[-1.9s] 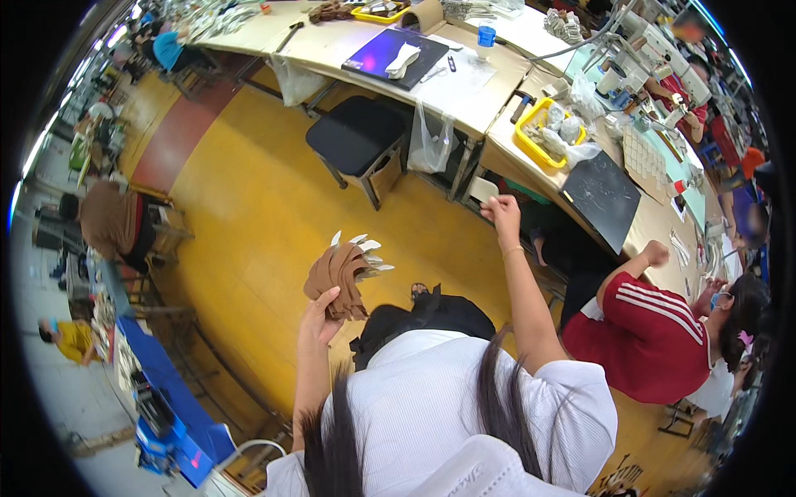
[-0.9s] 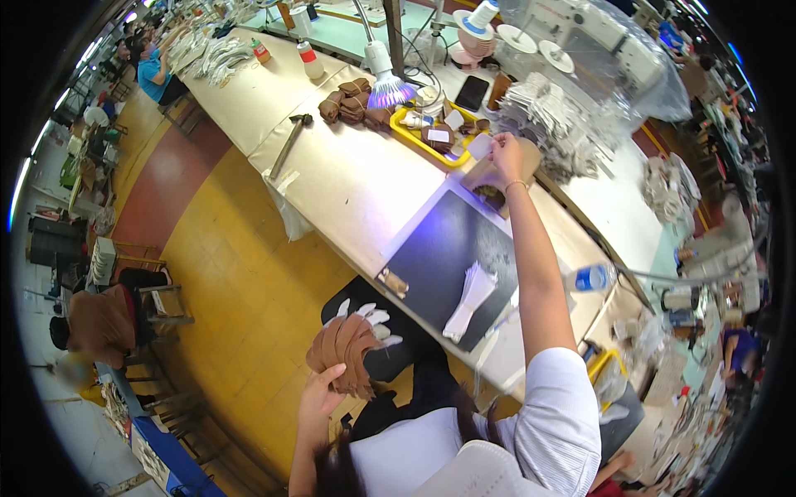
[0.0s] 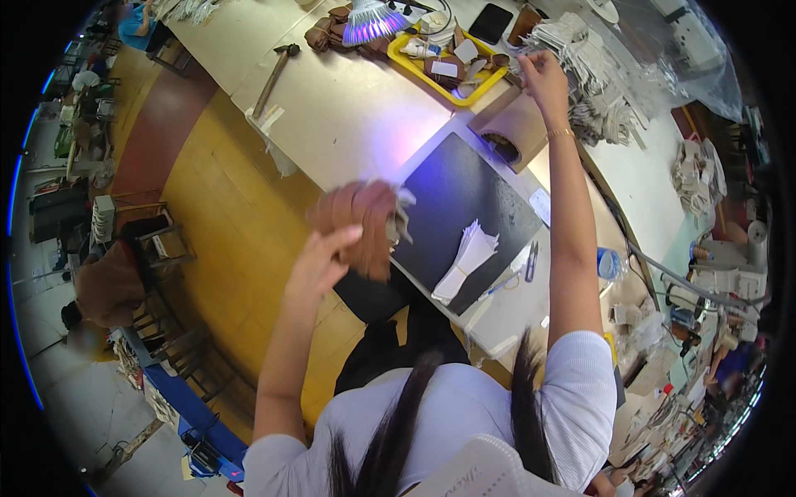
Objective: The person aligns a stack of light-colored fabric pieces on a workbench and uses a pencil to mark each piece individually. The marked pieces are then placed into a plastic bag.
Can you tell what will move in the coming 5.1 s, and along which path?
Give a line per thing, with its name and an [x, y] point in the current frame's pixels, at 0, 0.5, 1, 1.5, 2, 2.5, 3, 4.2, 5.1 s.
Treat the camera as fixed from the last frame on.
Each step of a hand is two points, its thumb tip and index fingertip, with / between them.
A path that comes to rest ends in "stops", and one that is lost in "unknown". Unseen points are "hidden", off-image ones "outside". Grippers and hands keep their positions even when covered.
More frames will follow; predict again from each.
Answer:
bunch of brown strips with grey tips: [361, 224] [375, 138] [368, 95] [360, 88] [398, 100] [402, 106] stops
left hand: [356, 231]/[355, 201] [395, 137]/[394, 131] [348, 82]/[349, 84] [376, 88]/[380, 86] [421, 100]/[419, 101] [435, 131]/[445, 134] [335, 335]/[328, 336] [343, 327]/[336, 325] [322, 335]/[316, 333]
right hand: [517, 57]/[526, 65] [523, 283]/[526, 288] [506, 274]/[507, 279] [508, 264]/[509, 268] [512, 262]/[512, 265] [497, 283]/[495, 286] [405, 367]/[417, 366] [410, 359]/[416, 358] [411, 341]/[416, 340]

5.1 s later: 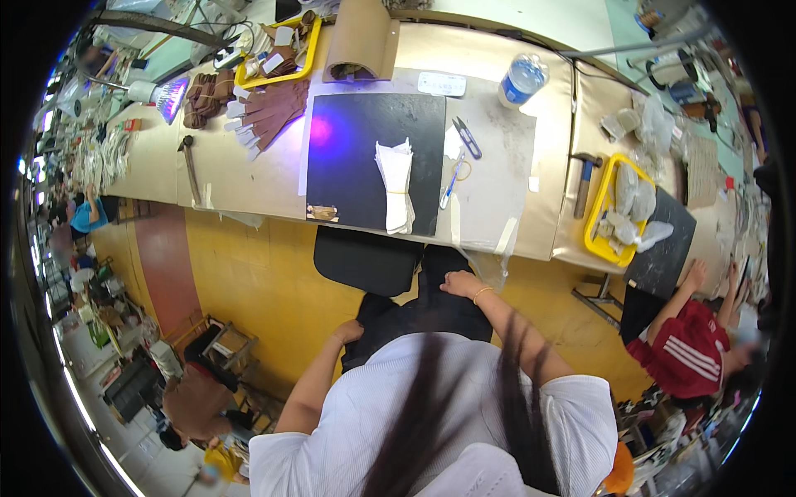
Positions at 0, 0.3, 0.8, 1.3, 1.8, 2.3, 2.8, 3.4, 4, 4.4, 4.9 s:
stack of light fabric pieces: [396, 185] [396, 185] [396, 189] [391, 186] [391, 175] [339, 190] [342, 195] [331, 204] [351, 171] [364, 162] [353, 160]
yellow rubber band: [397, 193] [397, 193] hidden hidden hidden [343, 186] [337, 192] [368, 165] [439, 146] [478, 138] [478, 138]
left hand: [363, 330]/[360, 332] [371, 312]/[365, 312] [387, 214]/[424, 202] [381, 199]/[390, 178] [386, 188]/[386, 169] [331, 184]/[363, 180] [348, 202]/[364, 196] [325, 227]/[347, 194] [351, 173]/[373, 172] [371, 177]/[359, 137] [348, 162]/[347, 131]
right hand: [439, 288]/[447, 284] [444, 286]/[452, 277] [415, 261]/[416, 243] [414, 255]/[418, 237] [411, 243]/[415, 225] [421, 265]/[425, 252] [356, 203]/[352, 195] [369, 158]/[375, 158] [491, 137]/[505, 134] [358, 177]/[370, 155] [353, 165]/[362, 148]

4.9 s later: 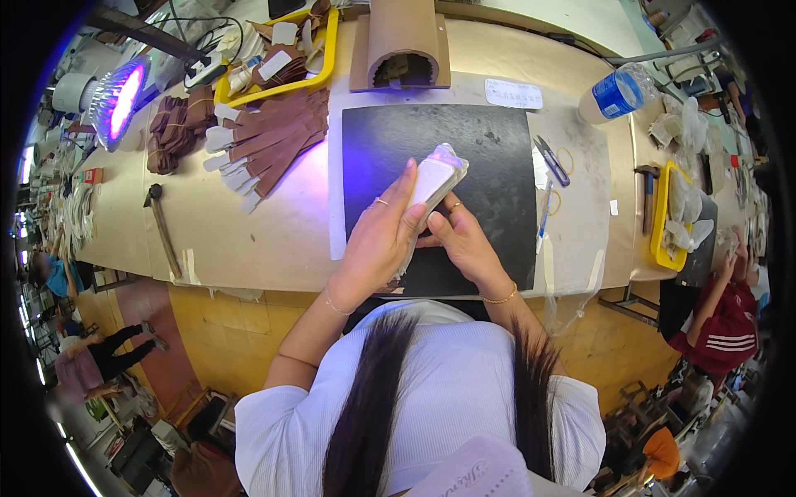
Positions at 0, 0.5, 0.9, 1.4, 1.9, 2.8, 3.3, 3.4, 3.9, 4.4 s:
stack of light fabric pieces: [424, 203] [434, 207] [425, 213] [429, 214] [414, 221] [388, 226] [332, 239] [341, 242] [360, 248] [379, 241]
shiny light fabric piece: hidden hidden hidden hidden [428, 228] [447, 203] stops
shiny light fabric piece: hidden hidden hidden hidden hidden [400, 209] [392, 198] stops
left hand: [423, 207]/[410, 158] [411, 196]/[413, 173] [343, 172]/[354, 169] [418, 218]/[409, 190] [419, 214]/[428, 196] [397, 232]/[416, 206] [339, 237]/[354, 217] [350, 240]/[366, 225] [361, 237]/[388, 222] [385, 241]/[412, 228]
right hand: [429, 210]/[420, 184] [432, 203]/[432, 179] [433, 206]/[432, 175] [432, 215]/[431, 180] [441, 205]/[439, 175] [414, 216]/[422, 194] [416, 162]/[425, 121] [387, 194]/[382, 155] [496, 236]/[505, 216] [432, 221]/[428, 193]

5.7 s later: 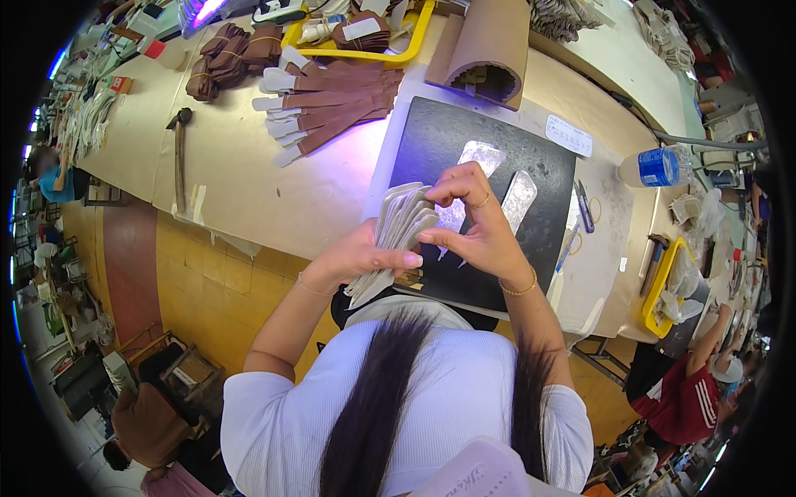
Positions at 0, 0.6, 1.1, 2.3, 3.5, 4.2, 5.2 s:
stack of light fabric pieces: [393, 240] [402, 234] [433, 228] [464, 203] [464, 178] [446, 261] [454, 233]
shiny light fabric piece: [510, 211] [510, 211] [504, 221] [494, 233] [477, 252] hidden hidden
left hand: [418, 260]/[420, 240] [414, 225]/[437, 230] [439, 207]/[446, 212] [467, 195]/[448, 164] [449, 189]/[448, 167] [470, 170]/[461, 171] [454, 252]/[464, 225]
right hand: [418, 241]/[425, 196] [464, 289]/[465, 277] [529, 182]/[531, 167] [502, 202]/[524, 178] [508, 265]/[500, 247] [478, 263]/[467, 236] [468, 111]/[468, 100]

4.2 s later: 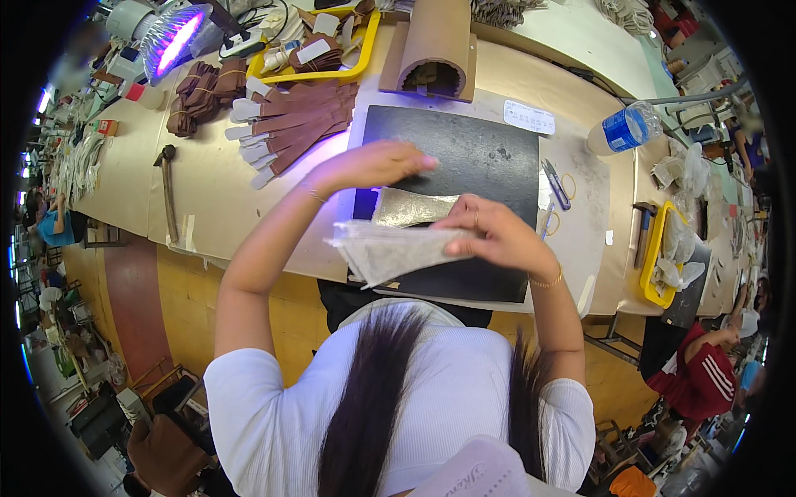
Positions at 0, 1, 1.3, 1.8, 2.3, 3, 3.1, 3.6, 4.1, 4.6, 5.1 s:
stack of light fabric pieces: [398, 248] [419, 228] stops
green pencil: hidden hidden hidden hidden [521, 185] [524, 203] [522, 203] [546, 212] [510, 240] [532, 234] [556, 241]
tan card template: hidden hidden hidden hidden hidden hidden hidden [423, 86] [361, 200] [470, 219] [439, 231]
left hand: [430, 166]/[426, 169] [431, 249]/[436, 221] [436, 252]/[441, 222] [441, 259]/[445, 216] [439, 109]/[432, 107] [440, 81]/[436, 80] [440, 81]/[436, 80] [402, 112]/[396, 103] [373, 197]/[388, 162] [444, 247]/[460, 204] [431, 248]/[438, 220]
right hand: [447, 253]/[434, 229] [425, 111]/[425, 100] [421, 86]/[423, 85] [414, 93]/[421, 93] [505, 210]/[501, 191] [497, 223]/[498, 211] [497, 222]/[498, 210] [515, 213]/[513, 206] [455, 243]/[478, 215] [492, 220]/[500, 193] [541, 218]/[542, 201]

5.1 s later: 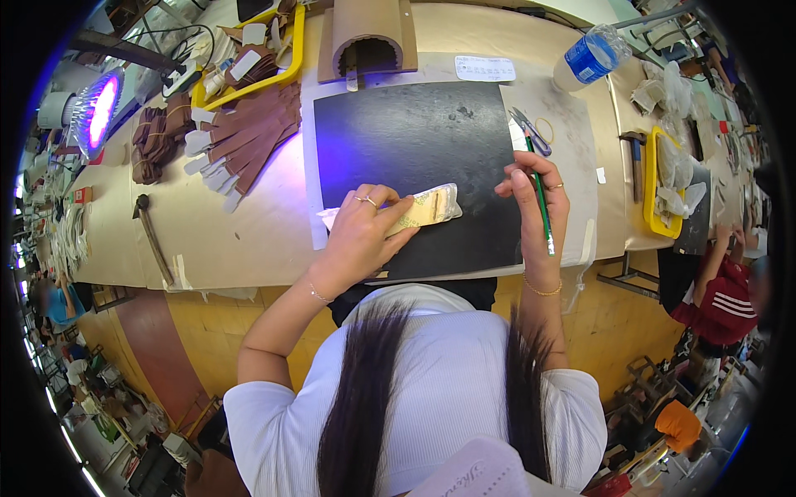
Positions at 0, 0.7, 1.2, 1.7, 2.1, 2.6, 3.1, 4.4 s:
green pencil: [539, 193] [533, 201] [506, 197] hidden hidden hidden hidden hidden
tan card template: [413, 210] [414, 208] [417, 207] [423, 206] [417, 207] [433, 205] [449, 188] [428, 205]
left hand: [409, 229]/[410, 199] [411, 227]/[410, 198] [413, 227]/[412, 198] [411, 225]/[412, 197] [413, 226]/[412, 197] [430, 221]/[426, 199] [445, 211]/[437, 188] [418, 221]/[416, 196]
right hand: [515, 172]/[513, 154] [509, 177]/[504, 155] [481, 174]/[481, 160] [362, 78]/[363, 74] [353, 67]/[357, 72] [368, 59]/[373, 64] [379, 41]/[388, 41] [459, 140]/[453, 140]

